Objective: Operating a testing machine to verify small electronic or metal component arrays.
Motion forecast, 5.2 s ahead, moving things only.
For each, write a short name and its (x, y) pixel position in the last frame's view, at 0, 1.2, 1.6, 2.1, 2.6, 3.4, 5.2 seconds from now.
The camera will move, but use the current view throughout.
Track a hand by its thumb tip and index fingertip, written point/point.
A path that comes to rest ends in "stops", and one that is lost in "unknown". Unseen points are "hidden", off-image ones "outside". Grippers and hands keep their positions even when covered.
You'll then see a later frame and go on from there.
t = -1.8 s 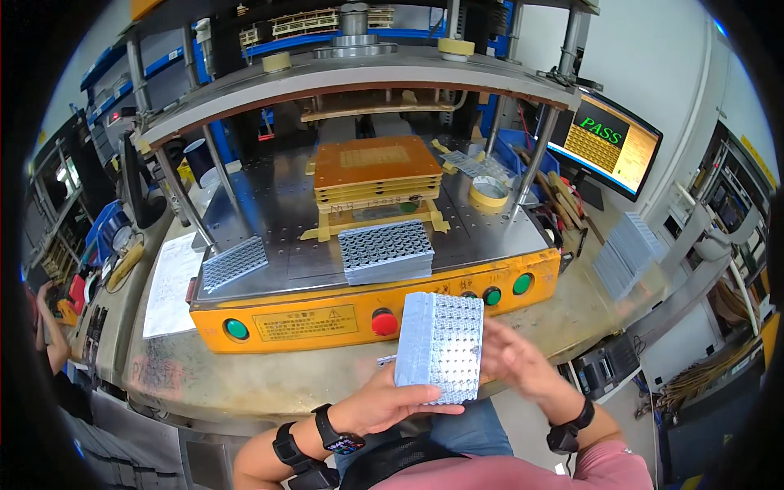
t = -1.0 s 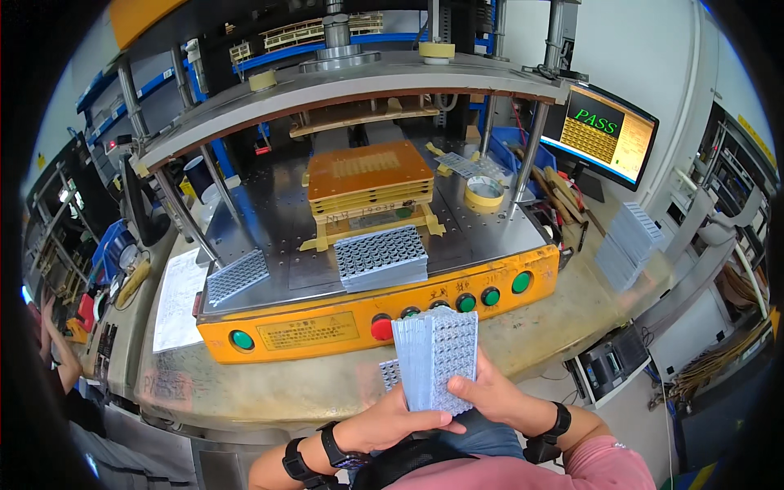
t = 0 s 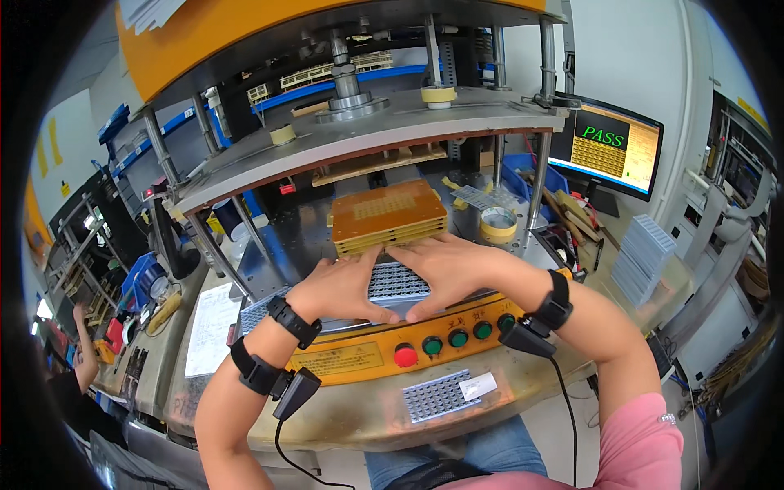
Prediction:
circuit panel with white label: (442, 396) (442, 396) (442, 396) (442, 396) (442, 396) (441, 401) (409, 409)
left hand: (391, 320)/(378, 247) (343, 285)/(366, 272) (342, 283)/(365, 270) (407, 412)/(407, 368) (408, 417)/(409, 373) (409, 414)/(417, 411) (393, 372)/(392, 357)
right hand: (411, 316)/(391, 245) (445, 266)/(418, 269) (445, 259)/(419, 261) (508, 302)/(493, 283) (498, 385)/(491, 367) (476, 387)/(471, 387) (422, 461)/(401, 448)

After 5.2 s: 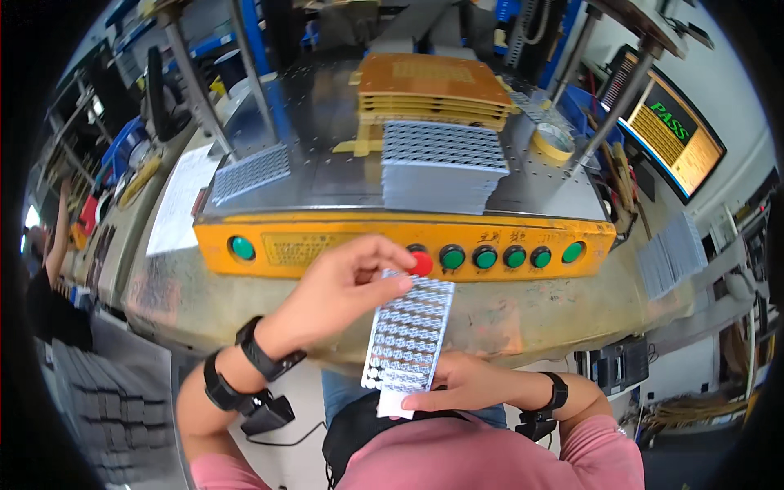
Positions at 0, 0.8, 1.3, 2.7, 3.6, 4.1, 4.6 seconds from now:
circuit panel with white label: (408, 336) (405, 339) (405, 340) (405, 346) (405, 344) (410, 310) (408, 331)
left hand: (401, 281)/(402, 260) (448, 298)/(452, 273) (449, 299)/(454, 272) (460, 312)/(463, 289) (454, 312)/(460, 288) (375, 298)/(376, 268) (352, 339)/(380, 322)
right hand: (405, 404)/(382, 380) (391, 410)/(365, 399) (392, 410)/(368, 400) (387, 418)/(370, 424) (385, 422)/(357, 400) (435, 349)/(412, 336) (450, 360)/(445, 320)

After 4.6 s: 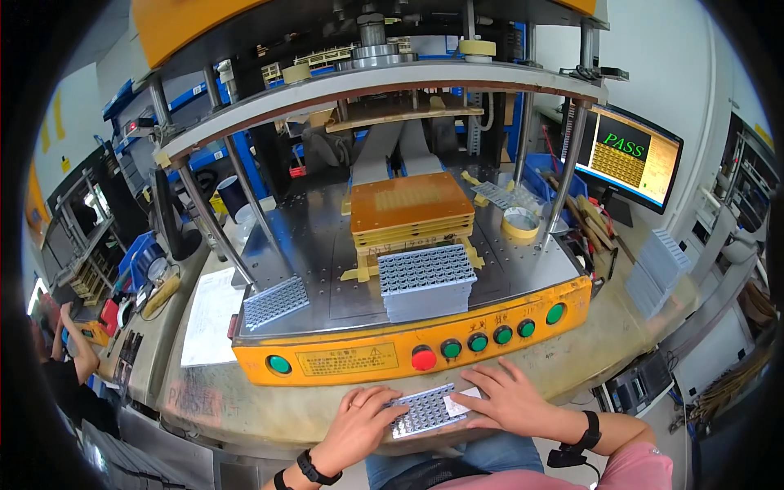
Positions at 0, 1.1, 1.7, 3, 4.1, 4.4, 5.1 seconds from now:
silver perforated circuit panel: hidden (420, 269) (423, 271) (406, 198) stops
left hand: (382, 425)/(403, 408) (402, 440)/(397, 425) (397, 436)/(394, 420) (396, 432)/(392, 419) outside (356, 454)/(362, 460) (352, 443)/(355, 450)
right hand: (468, 426)/(457, 396) (444, 318)/(436, 288) (439, 299)/(430, 258) (418, 212)/(404, 197) (535, 329)/(518, 281) (543, 355)/(528, 308) (517, 327)/(516, 325)

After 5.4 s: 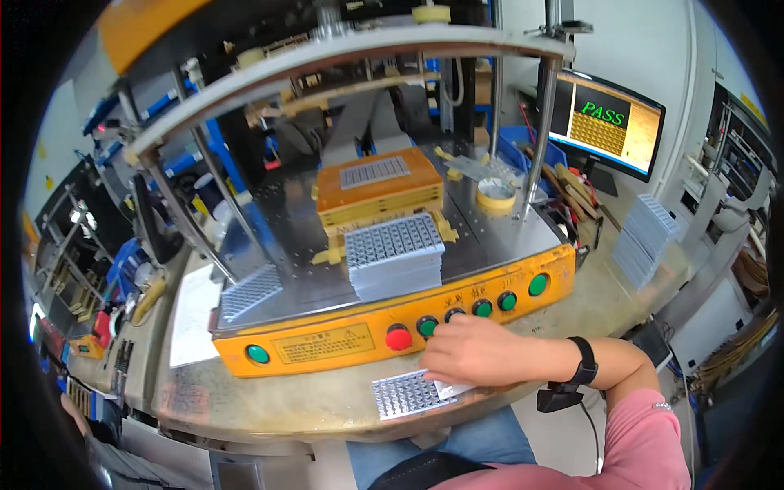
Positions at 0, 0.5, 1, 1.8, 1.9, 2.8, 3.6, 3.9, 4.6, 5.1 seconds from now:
left hand: (341, 466)/(347, 471) (346, 468)/(353, 473) outside (305, 407)/(286, 380) (304, 407)/(285, 380) (299, 397)/(274, 378) (291, 400)/(280, 389) (258, 360)/(248, 335) (279, 345)/(274, 341) (361, 197)/(351, 168)
right hand: (431, 380)/(441, 367) (404, 387)/(412, 378) (404, 361)/(406, 357) (517, 360)/(522, 355) (518, 359)/(523, 352) (403, 460)/(394, 446) (406, 472)/(402, 458) (405, 464)/(398, 452) (412, 432)/(401, 415) (426, 291)/(427, 282)

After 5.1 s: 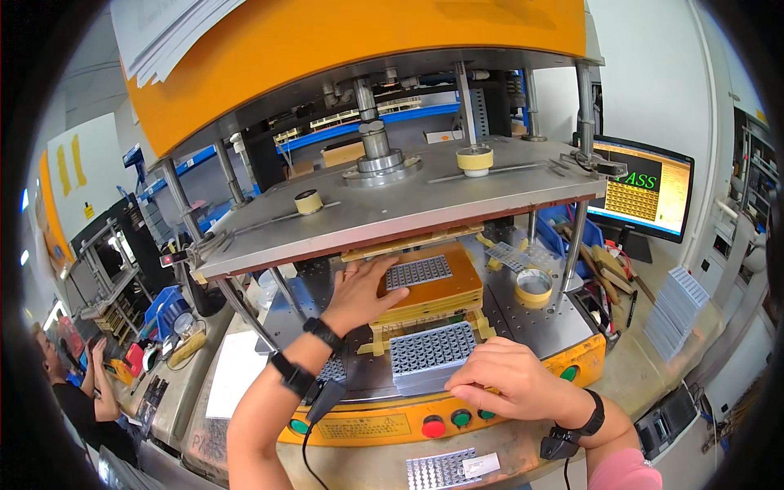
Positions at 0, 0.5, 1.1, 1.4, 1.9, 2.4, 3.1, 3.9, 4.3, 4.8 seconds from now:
silver perforated circuit panel: (418, 272) (368, 291) (312, 369) (312, 369) (312, 369) (312, 369) (312, 369) (312, 369) (312, 369) hidden
silver perforated circuit panel: (432, 347) (428, 342) (423, 301) (420, 268) (418, 270) (415, 271) stops
left hand: (401, 289)/(392, 259) (355, 314)/(348, 286) (360, 475)/(357, 459) (360, 471)/(358, 459) (365, 473)/(361, 461) (352, 469)/(348, 462) (329, 454)/(317, 445) (322, 456)/(313, 446) (355, 436)/(357, 422) (399, 282)/(394, 259)
right hand: (455, 394)/(456, 386) (472, 357)/(469, 345) (446, 324)/(431, 294) (436, 282)/(424, 268) (432, 281)/(419, 270) (432, 348)/(416, 307) outside (516, 471)/(487, 471) (445, 384)/(441, 352) (443, 381)/(437, 355)

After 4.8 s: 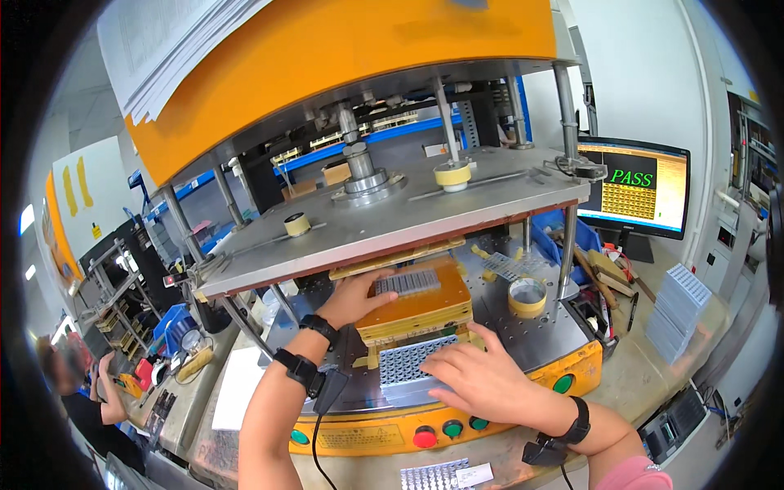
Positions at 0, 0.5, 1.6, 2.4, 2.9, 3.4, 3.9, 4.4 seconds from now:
silver perforated circuit panel: (407, 283) (312, 382) stops
silver perforated circuit panel: (419, 360) (425, 359) (409, 285) stops
left hand: (395, 297)/(391, 274) (304, 408)/(299, 380) (369, 481)/(361, 465) (364, 476)/(361, 466) (336, 465)/(318, 451) (327, 463)/(313, 455) (325, 464)/(315, 454) (346, 417)/(349, 412)
right hand: (436, 393)/(429, 368) (447, 375)/(447, 339) (429, 296)/(419, 280) (430, 301)/(417, 278) (431, 424)/(420, 382) (425, 421)/(412, 379) (420, 422)/(407, 385) (430, 422)/(410, 385)

